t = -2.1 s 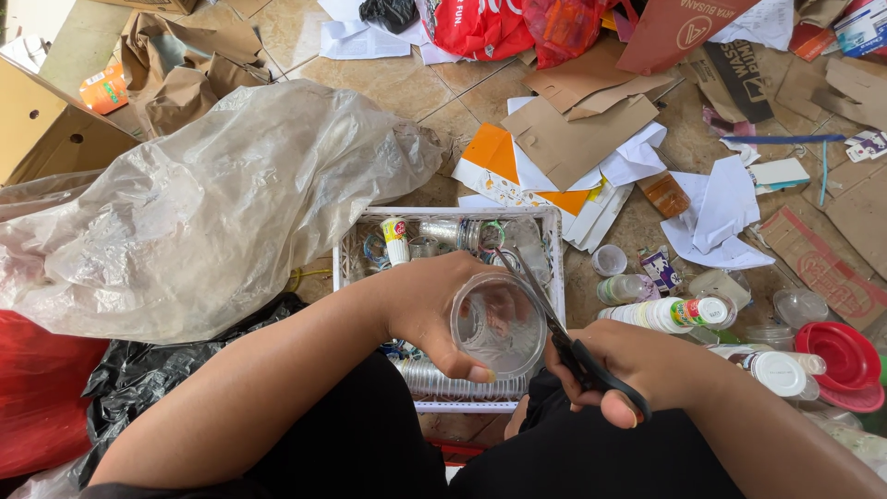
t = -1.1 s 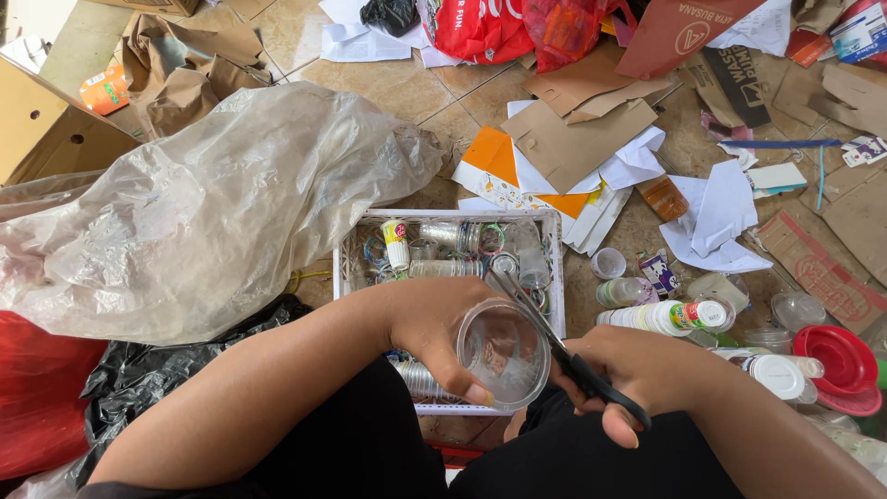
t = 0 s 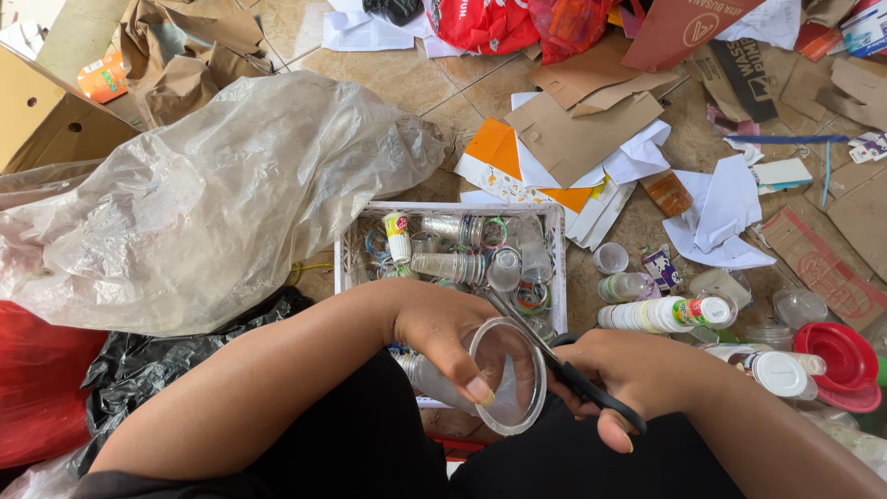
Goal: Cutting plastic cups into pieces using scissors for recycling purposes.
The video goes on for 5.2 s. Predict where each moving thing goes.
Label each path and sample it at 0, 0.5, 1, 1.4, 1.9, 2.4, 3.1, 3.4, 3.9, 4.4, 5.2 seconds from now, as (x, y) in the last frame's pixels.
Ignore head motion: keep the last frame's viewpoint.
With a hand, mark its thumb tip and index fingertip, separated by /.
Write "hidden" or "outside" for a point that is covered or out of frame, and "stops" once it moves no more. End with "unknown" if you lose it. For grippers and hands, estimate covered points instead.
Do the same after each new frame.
clear plastic cup: (492, 374) (497, 340) (510, 301) (517, 313) (523, 313) (512, 322) (510, 280) (516, 270) (522, 264) (534, 303) (491, 235)
black-handled scissors: (557, 363) (551, 319) (573, 279) (611, 258) (593, 249) (613, 254) (624, 246) (646, 248) (664, 240) (644, 243) (568, 271)
left hand: (473, 393)/(512, 399) (474, 370)/(515, 352) (509, 373)/(535, 260) (518, 379)/(533, 268) (533, 371)/(541, 260) (507, 288)/(537, 264) (523, 250)/(512, 228) (520, 251)/(509, 227) (499, 208)/(523, 218) (524, 251)/(528, 269) (462, 185)/(479, 195)
right hand: (618, 449)/(589, 402) (568, 407)/(558, 371) (543, 341)/(551, 304) (539, 303)/(565, 267) (545, 292)/(562, 268) (549, 291)/(572, 266) (564, 279)/(581, 260) (569, 275)/(595, 263) (586, 259)/(610, 253) (576, 274)/(596, 262) (548, 321)/(571, 291)

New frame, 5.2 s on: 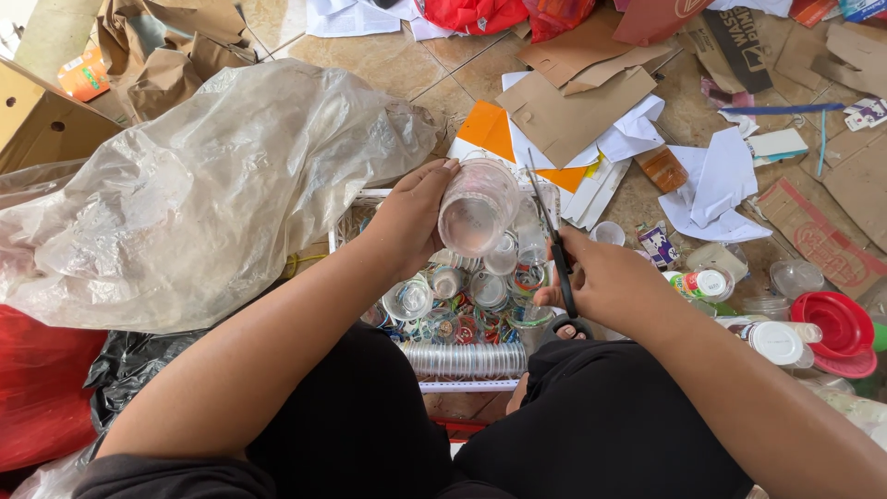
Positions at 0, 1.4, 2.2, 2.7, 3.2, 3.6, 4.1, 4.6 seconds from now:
clear plastic cup: (478, 211) (486, 255) (488, 267) (494, 258) (495, 264) (493, 270) (484, 270) (482, 275)
black-handled scissors: (557, 244) (548, 256) (559, 259) (548, 266) (552, 265) (554, 264) (548, 271) (547, 271)
left hand: (447, 161)/(465, 171) (467, 188)/(483, 205) (477, 197)/(490, 214) (471, 191)/(488, 212) (478, 199)/(500, 220) (481, 200)/(501, 221) (478, 208)/(492, 229) (480, 213)/(494, 234)
right hand: (539, 295)/(561, 264) (530, 335)/(558, 294) (555, 330)/(557, 303) (540, 338)/(554, 308) (550, 339)/(557, 308) (553, 340)/(556, 309) (556, 343)/(562, 310) (558, 346)/(564, 311)

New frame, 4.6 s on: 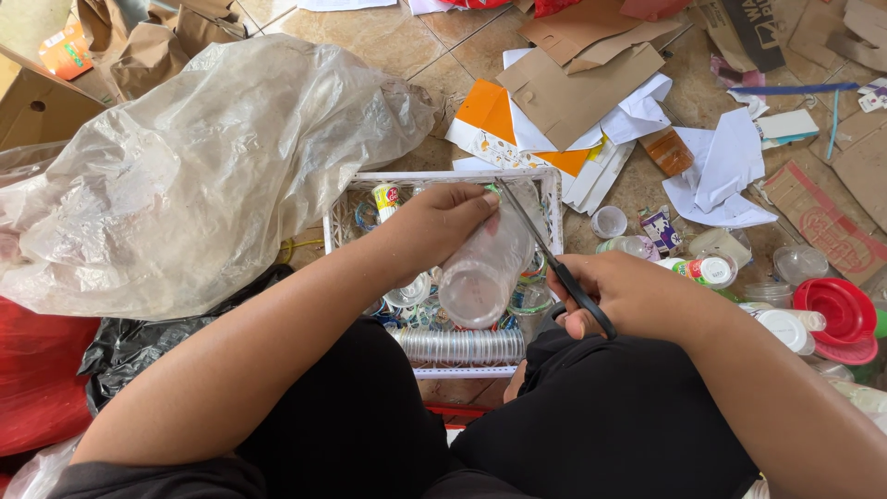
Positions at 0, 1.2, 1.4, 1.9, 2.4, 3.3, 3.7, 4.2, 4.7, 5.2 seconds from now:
clear plastic cup: (484, 266) (478, 275) (480, 278) (481, 279) (478, 173) (489, 155) (513, 202) (526, 226) (508, 229) (510, 240)
black-handled scissors: (552, 262) (548, 268) (549, 268) (559, 259) (555, 266) (574, 233) (613, 193) (606, 200) (596, 223) (599, 211)
left hand: (483, 201)/(496, 223) (488, 208)/(501, 232) (486, 214)/(499, 238) (494, 209)/(489, 237) (489, 188)/(489, 203) (508, 188)/(511, 202) (530, 228)/(536, 254) (533, 243)/(581, 238) (516, 234)/(571, 210) (508, 244)/(589, 278)
right hand: (562, 341)/(569, 303) (561, 349)/(561, 310) (562, 337)/(570, 305) (557, 327)/(564, 303) (553, 347)/(562, 325) (546, 286)/(546, 264) (566, 233)/(563, 228) (562, 246)/(559, 248) (553, 263)/(559, 265) (558, 262)/(559, 256)

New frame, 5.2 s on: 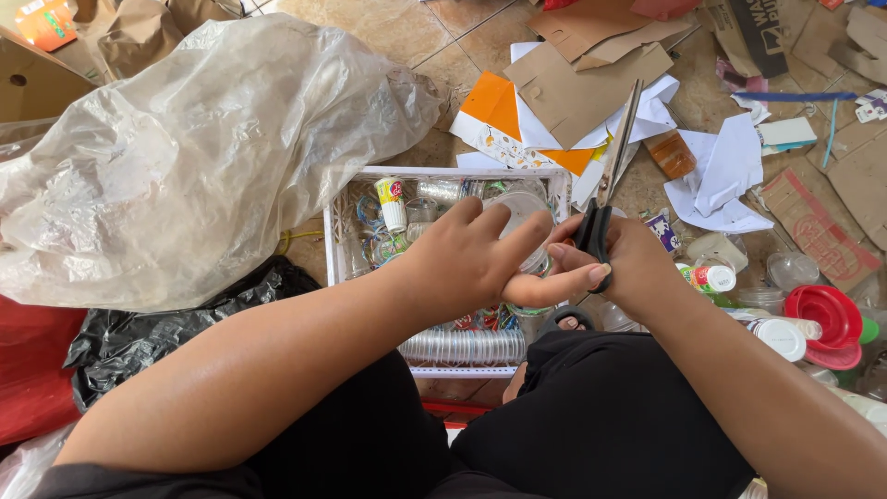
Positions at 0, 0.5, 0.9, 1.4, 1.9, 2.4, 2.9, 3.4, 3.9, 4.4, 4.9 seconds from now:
clear plastic cup: (514, 230) (507, 238) (524, 225) (521, 234) (496, 218) (508, 223) (516, 229) (512, 233) (510, 234) (504, 226) (507, 227)
black-handled scissors: (601, 202) (597, 211) (600, 200) (608, 205) (546, 264) (552, 257) (564, 258) stops
left hand: (515, 235)/(600, 271) (528, 241)/(565, 193) (514, 242)/(525, 175) (554, 258)/(558, 195) (532, 250)/(497, 159) (532, 254)/(508, 181) (546, 256)/(508, 181) (539, 270)/(507, 187) (531, 275)/(505, 185) (524, 268)/(506, 179) (529, 264)/(506, 176)
right hand: (559, 253)/(559, 247) (554, 255)/(552, 254) (557, 237)/(563, 252) (561, 256)/(561, 267) (529, 357)/(522, 295) (565, 347)/(537, 297) (563, 346)/(537, 309) (574, 359)/(552, 311) (562, 348)/(564, 306) (576, 353)/(555, 304) (584, 355)/(544, 319)

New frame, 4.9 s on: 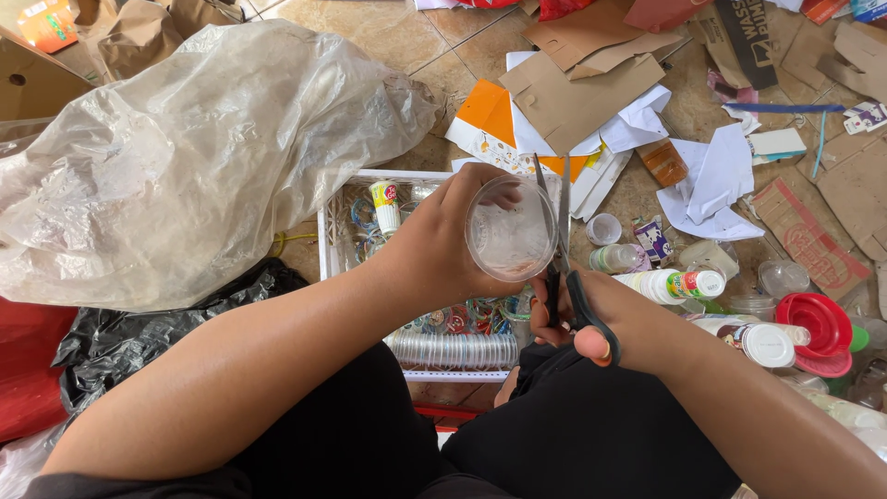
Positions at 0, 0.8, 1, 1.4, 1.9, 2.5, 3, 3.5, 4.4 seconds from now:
clear plastic cup: (510, 230) (519, 245) (515, 237) (510, 227) (518, 307) (511, 316) (488, 253) (515, 281) (542, 276)
black-handled scissors: (561, 263) (565, 264) (561, 265) (582, 243) (600, 256) (569, 266) (552, 258) (574, 230) (563, 225)
left hand: (530, 267)/(510, 181) (547, 279)/(519, 190) (543, 275)/(510, 186) (539, 257)/(503, 179) (517, 303)/(537, 256) (532, 342)/(526, 295) (489, 284)/(482, 216) (502, 322)/(519, 252) (539, 338)/(569, 241)
right hand: (584, 357)/(543, 322) (567, 351)/(549, 318) (561, 356)/(537, 314) (554, 308)/(543, 268) (560, 306)/(566, 305) (548, 294)/(547, 276) (539, 332)/(579, 251) (539, 295)/(591, 251) (528, 287)/(547, 246)

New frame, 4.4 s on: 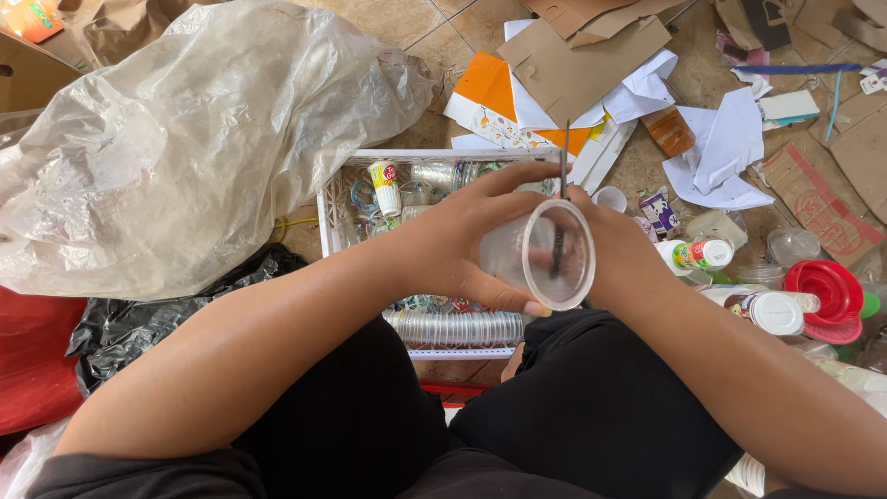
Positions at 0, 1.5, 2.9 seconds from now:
clear plastic cup: (538, 254) (504, 182) (473, 150)
black-handled scissors: (563, 201) (525, 206) (543, 222)
left hand: (536, 317)/(565, 215) (545, 180)/(509, 173) (452, 181)/(483, 110)
right hand: (528, 266)/(547, 224) (534, 230)/(545, 179) (564, 273)/(555, 248)

